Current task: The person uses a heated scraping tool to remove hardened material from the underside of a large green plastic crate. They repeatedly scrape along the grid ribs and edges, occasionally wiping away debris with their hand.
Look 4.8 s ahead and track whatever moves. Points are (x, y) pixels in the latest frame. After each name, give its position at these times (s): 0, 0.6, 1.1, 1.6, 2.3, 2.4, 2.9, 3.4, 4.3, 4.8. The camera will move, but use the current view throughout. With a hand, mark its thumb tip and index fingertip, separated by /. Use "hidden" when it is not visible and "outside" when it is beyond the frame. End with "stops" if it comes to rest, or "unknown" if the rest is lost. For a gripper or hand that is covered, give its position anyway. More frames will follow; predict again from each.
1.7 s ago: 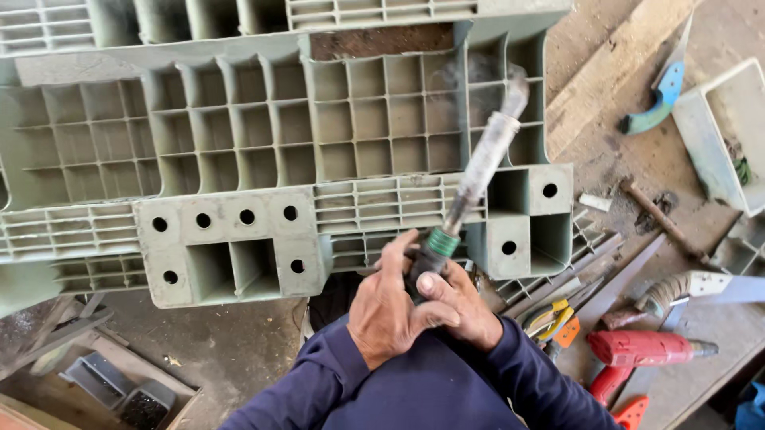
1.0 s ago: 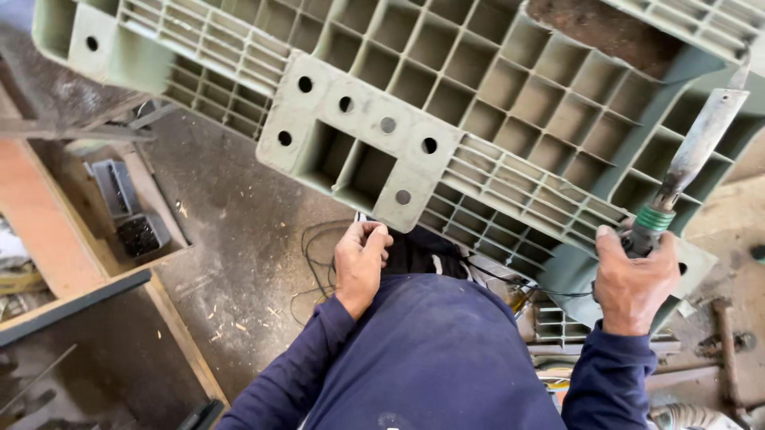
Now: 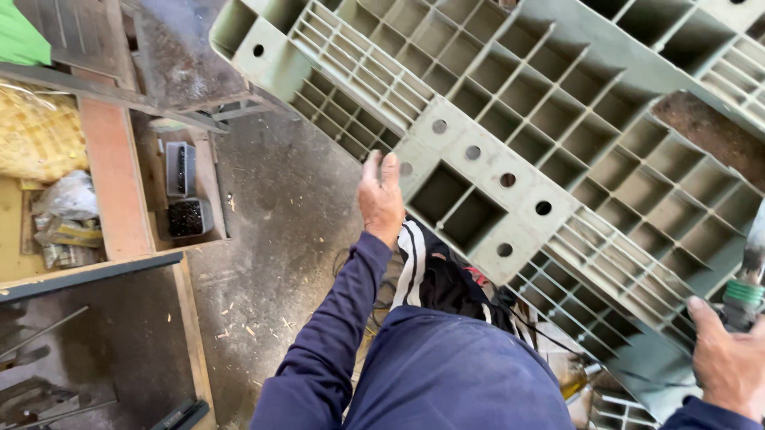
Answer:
heated scraping tool with green handle: (749, 272) (744, 263) (758, 257) (720, 274) (594, 295) (592, 293) (649, 228) (648, 215) (598, 322) (706, 336)
large green plastic crate: (538, 131) (551, 61) (588, 58) (591, 113) (595, 108) (595, 111) (624, 104) (576, 161) (652, 215) (634, 170)
left hand: (393, 141)/(378, 138) (416, 131)/(405, 140) (491, 220)/(551, 166) (475, 217)/(533, 179) (404, 209)/(463, 187) (406, 203)/(465, 181) (440, 126)/(503, 104) (451, 117)/(515, 100) (585, 276)/(599, 246) (646, 269)/(632, 252)
right hand: (690, 285)/(713, 302) (677, 278)/(707, 317) (691, 268)/(726, 314) (658, 292)/(689, 333) (549, 321)/(567, 353) (549, 317)/(567, 347) (578, 247)/(599, 277) (564, 234)/(590, 266) (539, 341)/(560, 369) (652, 342)/(684, 359)

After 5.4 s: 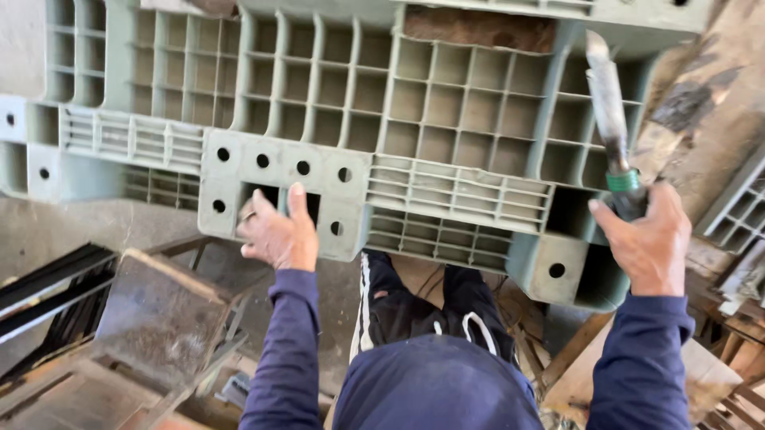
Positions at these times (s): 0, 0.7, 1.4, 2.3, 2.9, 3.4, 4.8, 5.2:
heated scraping tool with green handle: (614, 146) (558, 214) (346, 164) (294, 146) (307, 132) (246, 14) (566, 244) (552, 322)
large green plastic crate: (329, 107) (284, 68) (244, 38) (232, 93) (167, 29) outside (381, 79) (419, 121)
left hand: (298, 182)/(251, 187) (246, 164)/(250, 203) (281, 222)/(288, 211) (115, 137)/(158, 116) (96, 119)/(145, 106) outside (508, 235)/(498, 205) (475, 231)/(479, 217)
right hand: (584, 188)/(629, 196) (527, 252)/(565, 258) (347, 211)/(379, 204) (306, 199)/(331, 175) (303, 183)/(333, 164) (247, 65)/(271, 54) (511, 267)/(534, 266) (499, 336)/(504, 339)

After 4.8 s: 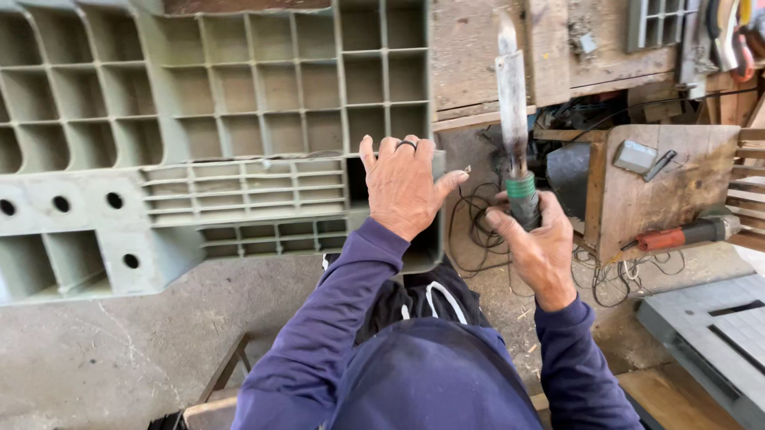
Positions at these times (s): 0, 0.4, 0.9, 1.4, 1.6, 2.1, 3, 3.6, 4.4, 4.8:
heated scraping tool with green handle: (515, 143) (555, 212) (513, 241) (529, 209) (538, 204) (559, 212) (641, 47) (521, 22) (498, 7) outside
large green plastic crate: (203, 131) (270, 139) (248, 75) stops
left hand: (458, 171)/(428, 149) (427, 189)/(420, 173) (485, 244)/(483, 240) (519, 148)/(526, 131) (519, 136)/(522, 129) (490, 193)/(481, 184) (528, 90)/(515, 65) (440, 88)/(393, 75) outside (394, 42)/(380, 32)
right hand: (482, 203)/(501, 184) (518, 260)/(524, 258) (492, 255)/(487, 262) (510, 198)/(508, 199) (515, 194)/(515, 195) (524, 234)/(532, 230) (596, 126)/(606, 119) (542, 96)/(547, 77) (520, 82)/(523, 62) (504, 66)/(508, 45)

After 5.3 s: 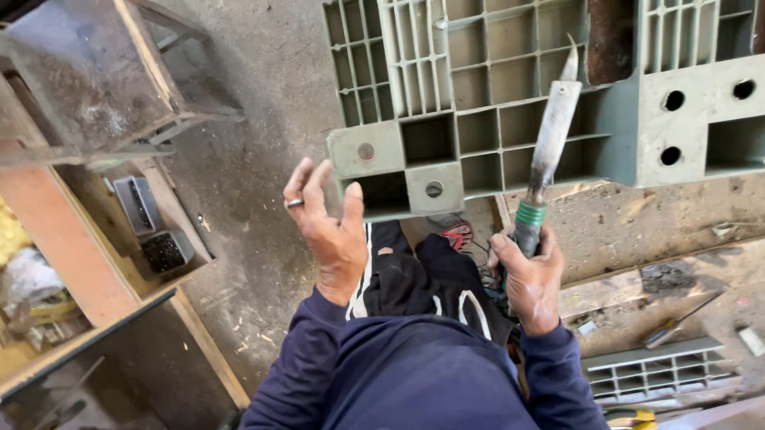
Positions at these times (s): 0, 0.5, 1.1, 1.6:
heated scraping tool with green handle: (540, 177) (504, 194) (425, 241) (417, 230)
left hand: (359, 187)/(336, 164) (398, 105)/(380, 121) (407, 88)/(386, 110) (407, 81)/(396, 90)
right hand: (492, 225)/(507, 218) (444, 229)/(466, 228) (434, 304)/(430, 284) (438, 278)/(397, 272)

